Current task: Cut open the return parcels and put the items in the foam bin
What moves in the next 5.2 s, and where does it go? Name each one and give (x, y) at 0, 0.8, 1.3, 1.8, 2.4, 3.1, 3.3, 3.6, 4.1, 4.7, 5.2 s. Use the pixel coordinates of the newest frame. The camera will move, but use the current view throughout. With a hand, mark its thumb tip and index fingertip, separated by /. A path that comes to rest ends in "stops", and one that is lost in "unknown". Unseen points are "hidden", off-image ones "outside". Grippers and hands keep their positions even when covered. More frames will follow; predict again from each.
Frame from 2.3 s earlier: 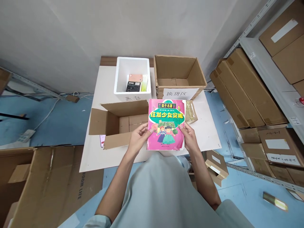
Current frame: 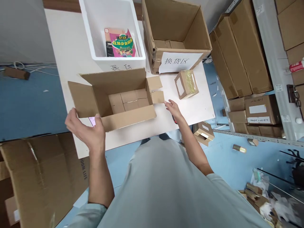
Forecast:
open cardboard box with flaps: (123, 100) (127, 101) (181, 116) (230, 142) (232, 156) hidden hidden hidden hidden hidden hidden
small taped cardboard parcel: (186, 84) (186, 84) (186, 84) (186, 84) (186, 84) (185, 86) (179, 87) (170, 89) (145, 120) (144, 117) (145, 119)
left hand: (101, 117)/(74, 107) (93, 110)/(95, 109) (156, 116)/(152, 114) (226, 131)/(217, 129) (214, 139)/(208, 135) (151, 123)/(148, 118) (133, 124)/(132, 119) (132, 122)/(131, 119) (139, 132)/(133, 120) (134, 124)/(131, 120) (129, 128)/(131, 126)
right hand: (163, 100)/(166, 99) (164, 101)/(162, 103) (212, 127)/(203, 126) (246, 163)/(237, 158) (217, 143)/(213, 140) (181, 96)/(191, 89) unknown

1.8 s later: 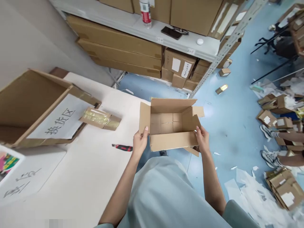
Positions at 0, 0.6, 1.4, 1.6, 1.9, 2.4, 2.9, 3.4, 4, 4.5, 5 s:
open cardboard box with flaps: (171, 124) (192, 126) hidden hidden hidden hidden hidden hidden hidden hidden hidden
small taped cardboard parcel: (101, 119) (101, 119) (102, 121) (98, 128) (91, 140) (97, 189) (93, 188) (101, 184) (94, 187) (93, 185) (94, 180)
left hand: (148, 127)/(149, 128) (154, 140)/(154, 137) (64, 217)/(74, 203) outside/(60, 222) outside/(70, 214) (93, 212)/(86, 201) (83, 210)/(84, 205) (88, 214)/(93, 205) (77, 217)/(78, 211) (79, 218)/(79, 214) (83, 209)/(73, 200)
right hand: (197, 126)/(193, 126) (170, 131)/(169, 129) (103, 135)/(106, 118) unknown

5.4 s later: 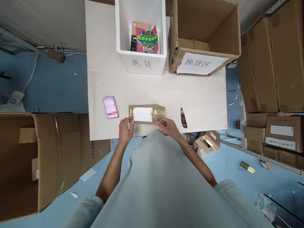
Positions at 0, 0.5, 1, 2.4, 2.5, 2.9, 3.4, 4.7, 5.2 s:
small taped cardboard parcel: (146, 114) (148, 114) (155, 120) (150, 114) stops
red and black utility knife: (183, 118) (183, 118) (183, 118) (176, 115) (172, 112) (145, 119) (147, 118) (172, 115) (171, 117)
left hand: (134, 122)/(133, 117) (132, 118)/(129, 115) (142, 127)/(140, 123) (136, 119)/(136, 115) (136, 119)/(137, 115) (136, 119)/(138, 115) (136, 119)/(138, 115) (135, 118)/(136, 114) (162, 112)/(163, 105)
right hand: (157, 122)/(156, 116) (159, 117)/(161, 115) (170, 125)/(170, 126) (175, 115)/(174, 113) (171, 113)/(169, 112) (144, 119)/(145, 117) (145, 119)/(143, 116) (172, 116)/(169, 114) (170, 120)/(169, 115)

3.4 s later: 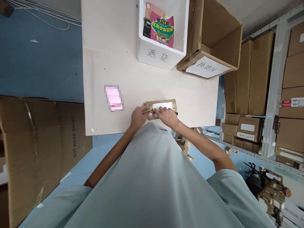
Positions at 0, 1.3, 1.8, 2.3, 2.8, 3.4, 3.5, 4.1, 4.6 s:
red and black utility knife: (164, 112) (203, 109) (214, 109) (217, 108) (216, 111) (220, 118) (219, 118) (216, 120) (214, 121)
left hand: (148, 113)/(149, 109) (148, 112)/(148, 108) (174, 108)/(174, 101) (173, 108)/(174, 102) (172, 110)/(173, 104) (172, 117)/(172, 112) (171, 120)/(172, 113) stops
right hand: (162, 113)/(156, 110) (181, 112)/(177, 110) (180, 116)/(178, 111) (180, 115)/(178, 111) (180, 118)/(176, 116) (183, 122)/(179, 119) (183, 123)/(180, 119) (180, 122)/(176, 120) (178, 122)/(175, 119)

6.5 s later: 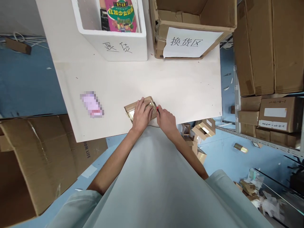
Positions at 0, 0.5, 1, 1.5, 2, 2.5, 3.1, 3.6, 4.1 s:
small taped cardboard parcel: (141, 110) (144, 110) (141, 109) (140, 110) (131, 116) (120, 120) (131, 114) (130, 115) (136, 117)
red and black utility knife: (158, 110) (160, 110) (157, 108) (158, 113) (161, 117) (148, 119) (131, 119) (127, 120) (160, 117)
left hand: (152, 109)/(154, 108) (154, 110)/(157, 108) (153, 109)/(155, 108) (151, 110)/(153, 109) (136, 117)/(138, 113) (111, 128)/(98, 119) (119, 120)/(118, 114) (119, 120)/(117, 115) (123, 119)/(121, 119)
right hand: (159, 113)/(158, 106) (163, 115)/(161, 109) (159, 115)/(158, 109) (160, 118)/(160, 113) (160, 119)/(160, 115) (144, 112)/(145, 114) (128, 121)/(130, 117) (130, 119)/(127, 117) (165, 119)/(161, 116)

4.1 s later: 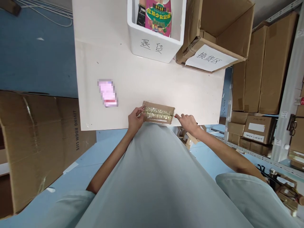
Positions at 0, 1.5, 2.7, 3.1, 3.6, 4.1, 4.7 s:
small taped cardboard parcel: (158, 113) (154, 112) (169, 108) (169, 108) (168, 109) (170, 110) (172, 108)
red and black utility knife: (177, 117) (173, 113) (164, 119) (161, 117) (159, 116) (161, 122) (185, 118)
left hand: (146, 113)/(143, 112) (141, 116)/(138, 112) (164, 105)/(163, 101) (164, 105)/(163, 101) (162, 104)/(162, 102) (162, 106)/(160, 103) (177, 109)/(179, 107)
right hand: (182, 119)/(177, 116) (174, 109)/(171, 113) (164, 121)/(165, 113) (162, 118)/(163, 112) (162, 124)/(161, 118) (164, 131)/(162, 123) (186, 120)/(183, 116)

